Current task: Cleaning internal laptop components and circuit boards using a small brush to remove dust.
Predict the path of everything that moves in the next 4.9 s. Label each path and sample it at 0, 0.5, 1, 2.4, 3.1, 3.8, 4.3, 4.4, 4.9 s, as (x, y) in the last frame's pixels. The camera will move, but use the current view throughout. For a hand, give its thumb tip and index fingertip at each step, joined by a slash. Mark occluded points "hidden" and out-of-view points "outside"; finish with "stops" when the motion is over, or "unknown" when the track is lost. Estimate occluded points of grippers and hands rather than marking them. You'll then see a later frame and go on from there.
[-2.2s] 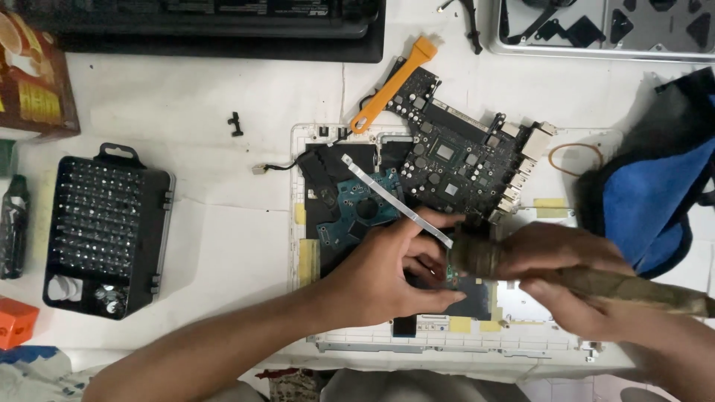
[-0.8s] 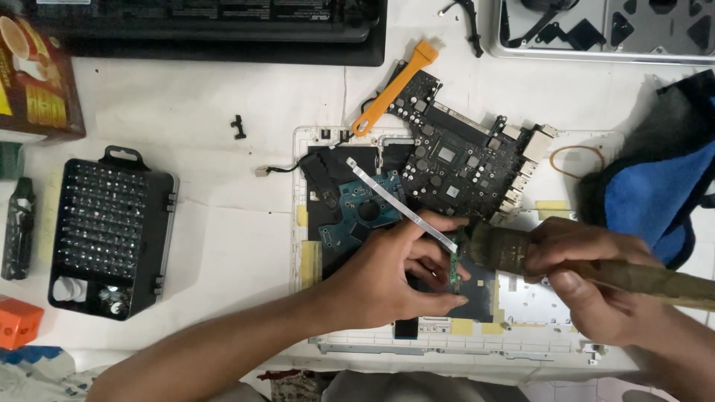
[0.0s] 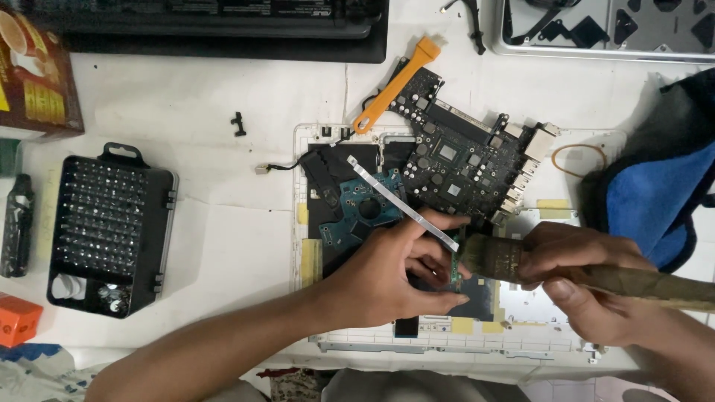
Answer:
right hand: (551, 281)/(526, 267) (548, 286)/(521, 271) (546, 287)/(520, 273) (542, 289)/(518, 275) (536, 283)/(509, 267) (531, 286)/(508, 271) (532, 276)/(514, 262) (535, 290)/(510, 272) (540, 281)/(512, 264)

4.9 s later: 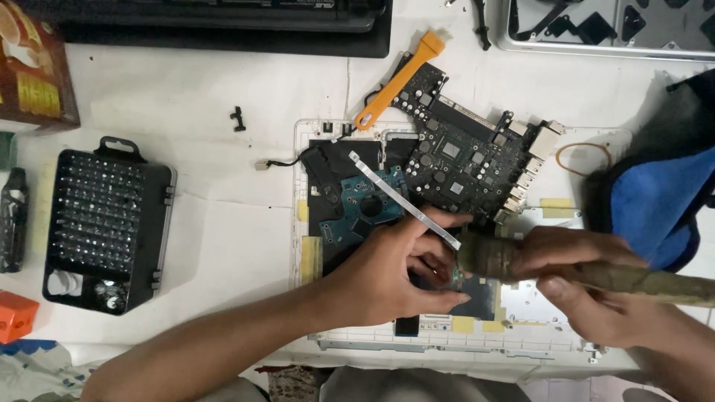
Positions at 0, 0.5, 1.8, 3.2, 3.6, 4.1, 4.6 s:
right hand: (543, 281)/(514, 264) (544, 286)/(512, 271) (543, 288)/(514, 271) (542, 287)/(512, 270) (542, 279)/(516, 261) (544, 276)/(516, 266) (546, 288)/(515, 278)

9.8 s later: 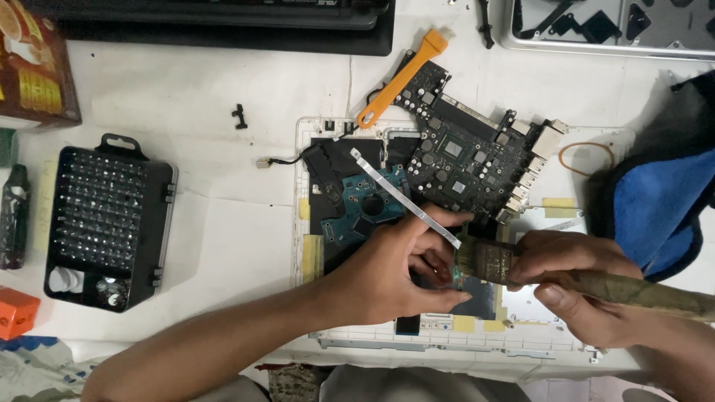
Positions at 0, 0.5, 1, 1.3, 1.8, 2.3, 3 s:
wooden-handled paintbrush: (587, 284) (586, 284) (586, 284) (586, 284) (586, 284) (586, 278) (587, 261)
right hand: (544, 290)/(516, 272) (543, 289)/(516, 273) (543, 288)/(515, 272) (542, 288)/(515, 272) (542, 289)/(515, 272) (545, 283)/(516, 266) (547, 267)/(520, 258)

